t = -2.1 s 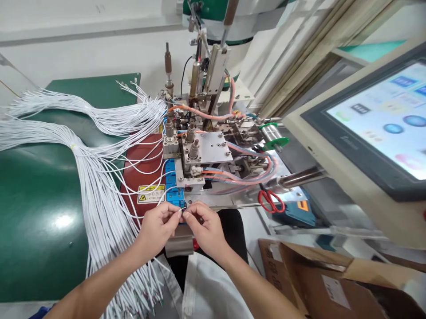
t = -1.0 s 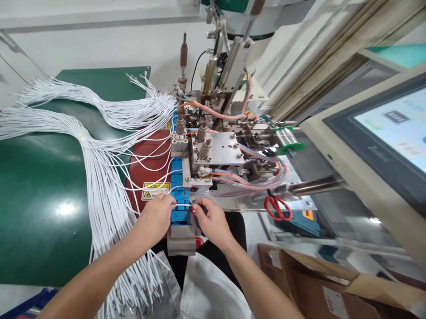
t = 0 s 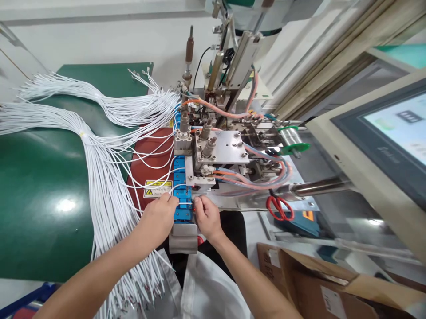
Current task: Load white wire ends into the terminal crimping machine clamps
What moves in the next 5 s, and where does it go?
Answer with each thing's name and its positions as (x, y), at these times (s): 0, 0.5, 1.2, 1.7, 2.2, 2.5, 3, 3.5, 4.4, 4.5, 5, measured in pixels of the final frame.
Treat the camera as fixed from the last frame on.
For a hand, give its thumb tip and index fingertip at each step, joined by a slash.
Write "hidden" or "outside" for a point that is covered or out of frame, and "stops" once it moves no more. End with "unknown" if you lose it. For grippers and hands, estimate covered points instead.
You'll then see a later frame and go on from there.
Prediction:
white cable: (183, 203) (178, 185) stops
white cable: hidden hidden (201, 218) (197, 212) (195, 209) (194, 211) (192, 211) (192, 209) (183, 203) stops
left hand: (173, 205)/(176, 207) (165, 219)/(176, 215) (191, 221)/(196, 214) (192, 214)/(197, 218) (194, 212)/(196, 218) (192, 212)/(196, 217) (188, 214)/(192, 219) (189, 213)/(192, 216) (170, 203)/(178, 206) (170, 203)/(178, 206) (171, 207)/(176, 207)
right hand: (196, 197)/(200, 211) (220, 197)/(213, 211) (220, 216)/(209, 215) (205, 211)/(201, 211) (201, 208)/(199, 214) (200, 210)/(200, 216) (196, 210)/(197, 220) (199, 210)/(197, 214) (196, 199)/(196, 208) (195, 196)/(198, 210) (196, 196)/(199, 210)

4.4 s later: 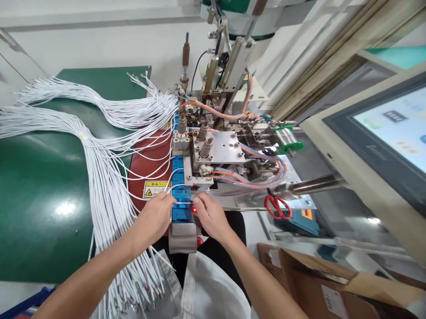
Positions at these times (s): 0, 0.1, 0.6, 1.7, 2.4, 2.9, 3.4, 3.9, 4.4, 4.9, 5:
white cable: (182, 203) (182, 203) (182, 203) (177, 185) stops
white cable: hidden hidden hidden hidden (199, 209) (195, 211) (193, 209) (191, 209) stops
right hand: (195, 199)/(195, 208) (194, 196)/(197, 209) (194, 196)/(198, 210) (217, 201)/(210, 215) (211, 210)/(204, 208) (201, 210)/(197, 214) (199, 208)/(197, 214) (197, 209)/(196, 215) (195, 210)/(194, 219) (197, 209)/(195, 214) (199, 207)/(196, 211)

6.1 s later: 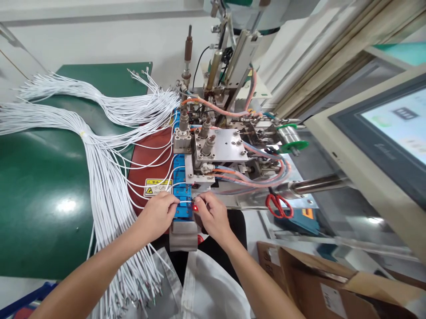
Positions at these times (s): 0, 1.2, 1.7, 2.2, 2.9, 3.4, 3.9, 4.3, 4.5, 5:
white cable: (183, 201) (179, 183) stops
white cable: hidden (161, 256) (189, 251) (199, 208) (194, 209) (192, 207) (191, 204) (191, 215) (191, 208) (192, 206)
left hand: (176, 202)/(181, 204) (157, 249)/(151, 257) (176, 242)/(174, 245) (192, 214)/(198, 199) (190, 210)/(195, 213) (190, 210)/(194, 217) (190, 208)/(193, 209) (188, 216)/(192, 222) (187, 212)/(190, 215) (189, 210)/(192, 206)
right hand: (197, 197)/(197, 205) (223, 195)/(214, 210) (225, 204)/(213, 217) (206, 209)/(200, 210) (200, 207)/(197, 209) (196, 206)/(194, 212) (195, 205)/(194, 211) (196, 213)/(195, 219) (195, 206)/(196, 215) (196, 206)/(194, 208)

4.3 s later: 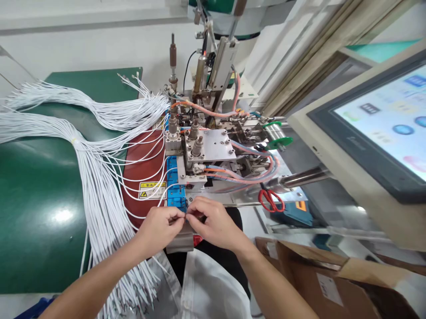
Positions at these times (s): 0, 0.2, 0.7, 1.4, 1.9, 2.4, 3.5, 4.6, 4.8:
white cable: (184, 215) (184, 209) (185, 207) (179, 204) (178, 203) (177, 197) (172, 186) stops
left hand: (182, 217)/(187, 223) (182, 213)/(184, 216) (183, 211)/(186, 207) (171, 205)/(177, 206) (171, 204)/(176, 206) (167, 211)/(175, 204) (189, 215)/(195, 210) (187, 213)/(189, 218) (187, 212)/(188, 216)
right hand: (190, 214)/(189, 220) (188, 207)/(190, 216) (190, 207)/(188, 209) (191, 203)/(190, 208) (189, 197)/(190, 207) (200, 191)/(198, 203) (199, 209)/(197, 212) (191, 209)/(190, 215) (192, 207)/(191, 213)

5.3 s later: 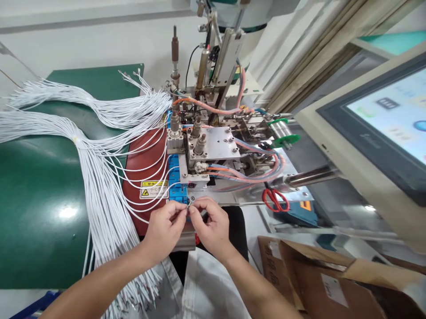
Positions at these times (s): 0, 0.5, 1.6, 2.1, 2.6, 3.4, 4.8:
white cable: (187, 206) (186, 207) (180, 202) (179, 202) (180, 202) (173, 184) (173, 184)
white cable: hidden hidden hidden hidden hidden (159, 270) (189, 207)
left hand: (185, 211)/(188, 213) (183, 210)/(185, 214) (172, 203)/(177, 205) (169, 204)/(175, 207) (170, 205)/(175, 206) (161, 255)/(153, 269) (189, 209)/(193, 211)
right hand: (192, 207)/(191, 213) (190, 206)/(189, 214) (194, 202)/(192, 207) (194, 200)/(192, 206) (191, 194)/(195, 208) (216, 197)/(211, 213) (197, 203)/(190, 206)

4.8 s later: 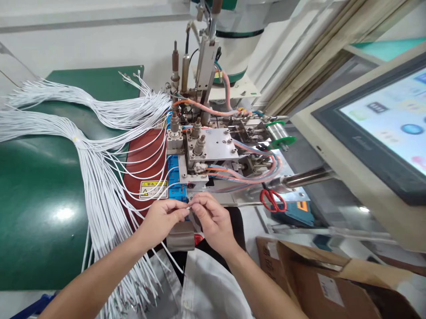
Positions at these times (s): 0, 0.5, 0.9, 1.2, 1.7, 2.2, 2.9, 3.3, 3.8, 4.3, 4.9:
white cable: (188, 206) (188, 206) (186, 203) (186, 202) (185, 203) (185, 209) (184, 203) (180, 202) (180, 202) (171, 187) (171, 187)
left hand: (189, 209)/(192, 211) (186, 207)/(192, 208) (186, 206)/(188, 208) (186, 205)/(187, 206) (185, 206)/(188, 207) (183, 212)/(185, 215) (180, 207)/(186, 203) (171, 203)/(176, 206) (170, 203)/(176, 207) (166, 211)/(175, 204) (187, 236)/(189, 237)
right hand: (196, 202)/(190, 206) (193, 205)/(191, 210) (191, 203)/(189, 208) (192, 203)/(190, 203) (189, 204)/(188, 206) (190, 205)/(191, 214) (193, 203)/(193, 210) (191, 202)/(191, 208) (191, 195)/(192, 208) (208, 189)/(202, 201) (212, 202)/(200, 212)

